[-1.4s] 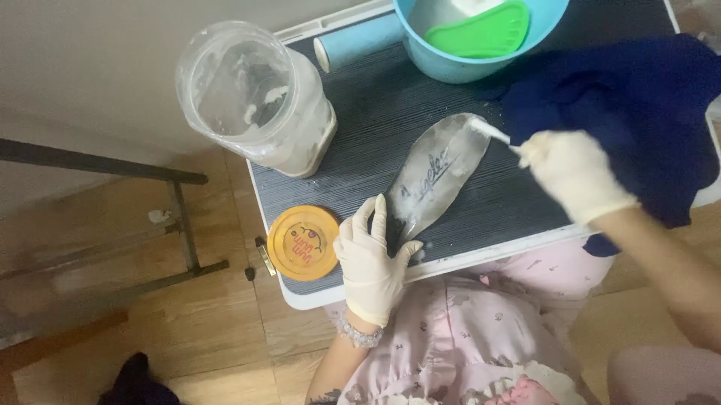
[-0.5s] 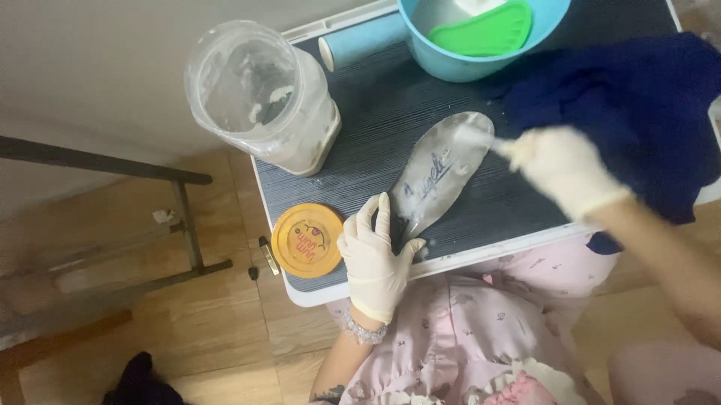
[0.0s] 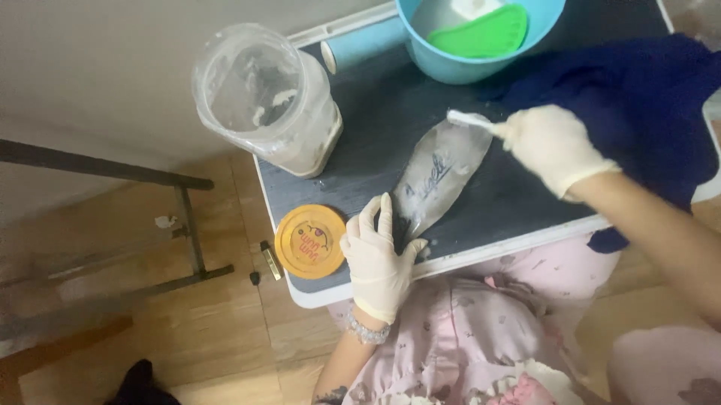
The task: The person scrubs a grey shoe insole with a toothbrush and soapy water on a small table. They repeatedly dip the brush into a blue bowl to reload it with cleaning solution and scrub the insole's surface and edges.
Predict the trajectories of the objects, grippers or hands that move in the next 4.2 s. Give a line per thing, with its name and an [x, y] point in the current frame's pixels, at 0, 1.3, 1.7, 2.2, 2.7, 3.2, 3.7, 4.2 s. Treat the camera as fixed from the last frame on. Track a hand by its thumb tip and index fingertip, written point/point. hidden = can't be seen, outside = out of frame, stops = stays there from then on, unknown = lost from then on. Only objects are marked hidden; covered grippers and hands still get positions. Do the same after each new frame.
white toothbrush: [489, 126] [456, 166] [473, 140] [492, 150] [503, 158] [498, 158] [499, 153] [513, 141]
right hand: [507, 131]/[511, 143] [478, 170]/[487, 181] [491, 136]/[500, 155] [500, 159]/[525, 172] [517, 168]/[538, 176] [507, 165]/[534, 178] [511, 161]/[539, 175] [517, 152]/[548, 166]

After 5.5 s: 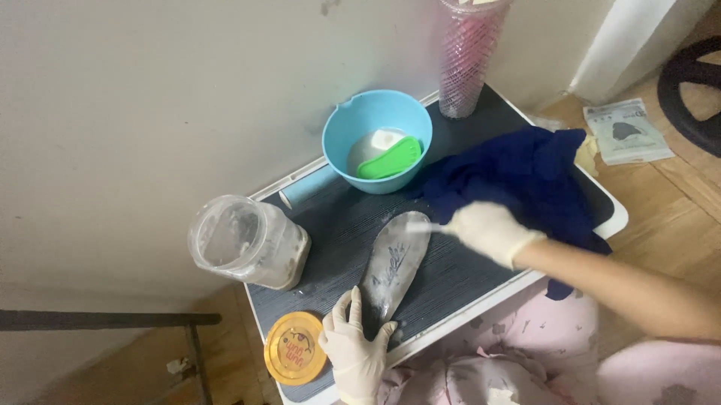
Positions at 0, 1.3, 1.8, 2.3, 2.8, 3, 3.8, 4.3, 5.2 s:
white toothbrush: [436, 227] [425, 261] [424, 252] [417, 227] [407, 224] [404, 224] [438, 229] [436, 231] [437, 245]
right hand: [438, 232]/[475, 239] [440, 263]/[459, 262] [449, 245]/[393, 247] [413, 230]/[450, 237] [413, 222]/[439, 229] [404, 221]/[432, 228] [451, 234]/[474, 238] [454, 236]/[467, 238] [462, 252]/[440, 246]

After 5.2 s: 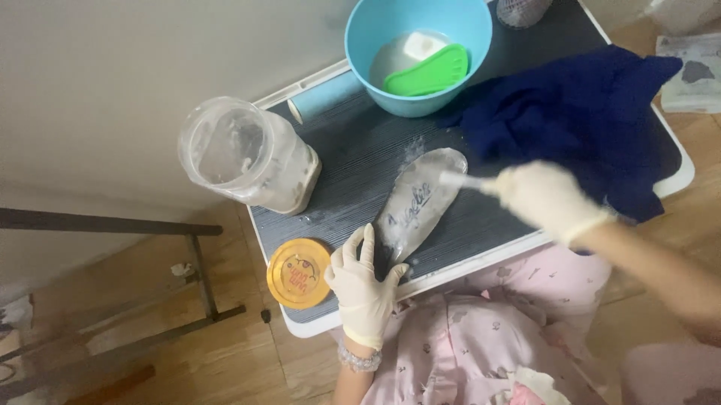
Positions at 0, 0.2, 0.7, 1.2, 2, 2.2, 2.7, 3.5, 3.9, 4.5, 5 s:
white toothbrush: [475, 182] [471, 194] [466, 187] [465, 179] [477, 182] [487, 173] [488, 156] [487, 167] [489, 158] stops
right hand: [505, 193]/[479, 183] [489, 202]/[502, 201] [482, 191]/[502, 196] [475, 182]/[503, 190] [497, 185]/[508, 189] [501, 182]/[519, 190] [500, 161]/[517, 172] [509, 167]/[459, 159] [497, 173]/[495, 167] [506, 174]/[476, 167] [506, 169]/[511, 172]

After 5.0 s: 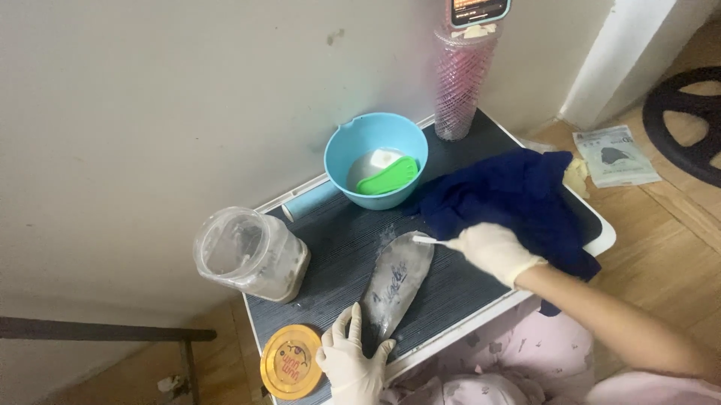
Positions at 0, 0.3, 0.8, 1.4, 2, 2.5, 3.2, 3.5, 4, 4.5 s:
white toothbrush: [442, 242] [444, 252] [443, 244] [437, 251] [432, 264] [432, 268] [435, 249] [433, 242] [434, 251] [431, 259]
right hand: [457, 247]/[463, 250] [456, 254]/[474, 261] [467, 245]/[442, 244] [449, 258]/[466, 260] [444, 268]/[466, 271] [447, 271]/[465, 273] [445, 250]/[465, 257] [452, 246]/[460, 249] [459, 249]/[410, 243] [449, 262]/[449, 267]

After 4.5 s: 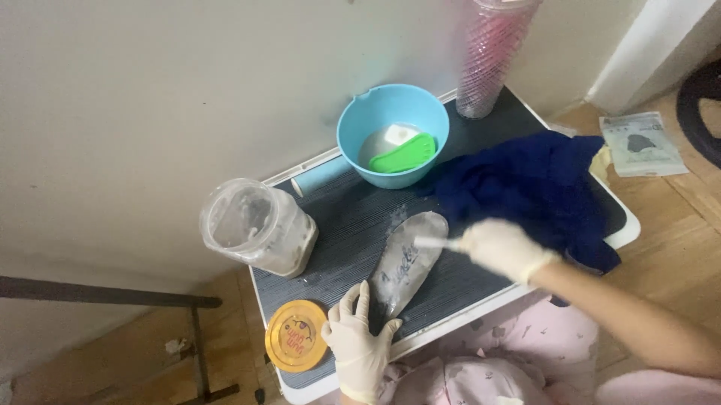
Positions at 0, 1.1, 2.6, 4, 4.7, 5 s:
white toothbrush: [445, 243] [450, 247] [487, 265] [485, 241] [474, 259] [481, 249]
grey shoe insole: [404, 266] [406, 265] [430, 274] [418, 259] stops
left hand: [401, 326]/[366, 283] [404, 328]/[370, 287] [394, 317]/[388, 260] [395, 309]/[374, 256] stops
right hand: [464, 247]/[464, 251] [462, 250]/[482, 261] [494, 268]/[511, 273] [499, 262]/[486, 229] [486, 263]/[498, 266] [495, 255]/[503, 259]

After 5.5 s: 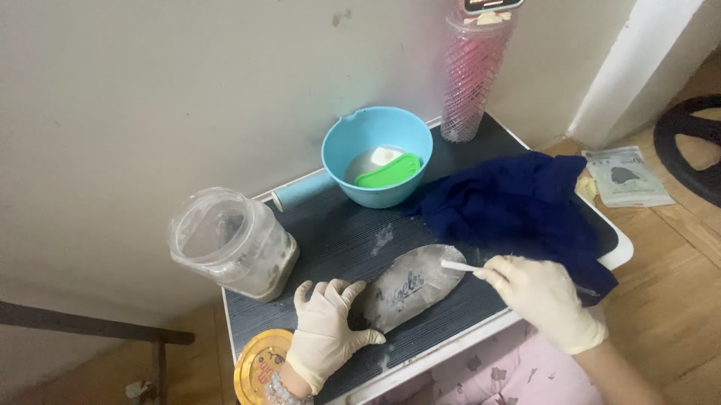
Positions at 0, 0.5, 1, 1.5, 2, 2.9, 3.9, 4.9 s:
white toothbrush: [472, 269] [472, 278] [468, 270] [470, 267] [462, 270] [449, 294] [454, 295] [462, 277]
grey shoe insole: [407, 289] [406, 298] [400, 305] [406, 297] stops
left hand: [384, 345]/[363, 284] [382, 353]/[359, 292] [380, 360]/[355, 299] [385, 348]/[363, 290] stops
right hand: [481, 276]/[496, 273] [480, 280]/[504, 291] [477, 275]/[492, 287] [483, 277]/[474, 274] [471, 276]/[483, 284] [454, 296]/[474, 306] [458, 295]/[482, 308] [457, 283]/[486, 285]

